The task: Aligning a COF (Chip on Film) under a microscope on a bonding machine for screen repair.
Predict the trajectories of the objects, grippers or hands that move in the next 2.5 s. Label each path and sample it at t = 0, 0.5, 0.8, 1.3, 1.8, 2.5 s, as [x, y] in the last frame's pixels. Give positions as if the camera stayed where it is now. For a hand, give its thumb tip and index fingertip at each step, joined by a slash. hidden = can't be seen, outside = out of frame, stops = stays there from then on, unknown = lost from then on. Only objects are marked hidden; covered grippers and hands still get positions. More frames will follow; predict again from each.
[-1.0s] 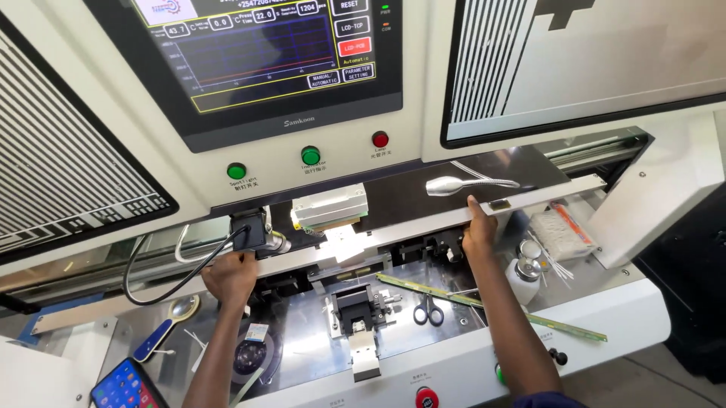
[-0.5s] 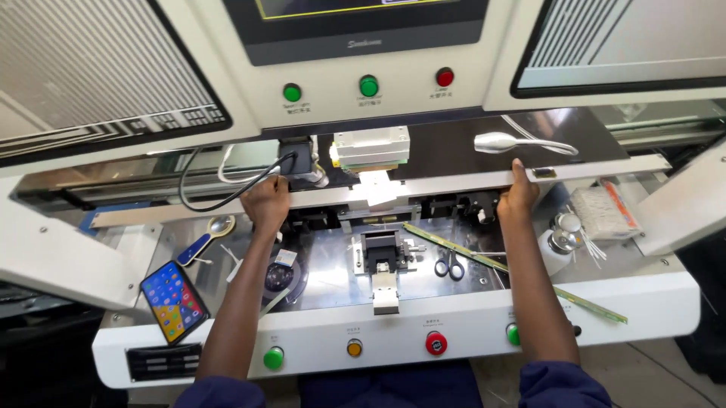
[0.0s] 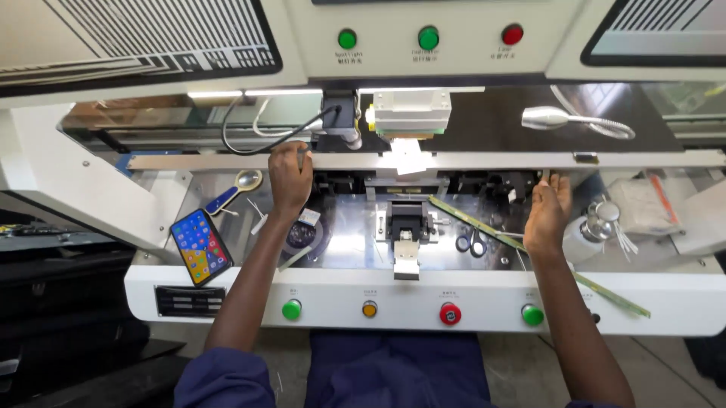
small metal weight block with knob: hidden hidden hidden hidden [637, 210] [491, 127]
left hand: [305, 152]/[305, 149] [322, 282]/[339, 283] [327, 289]/[340, 291] [338, 280]/[351, 284] [338, 272]/[351, 277] [337, 271]/[347, 277]
right hand: [541, 182]/[555, 173] [597, 249]/[605, 237] [669, 221]/[668, 213] [613, 239]/[612, 224] [641, 232]/[639, 203] [496, 145]/[492, 115]

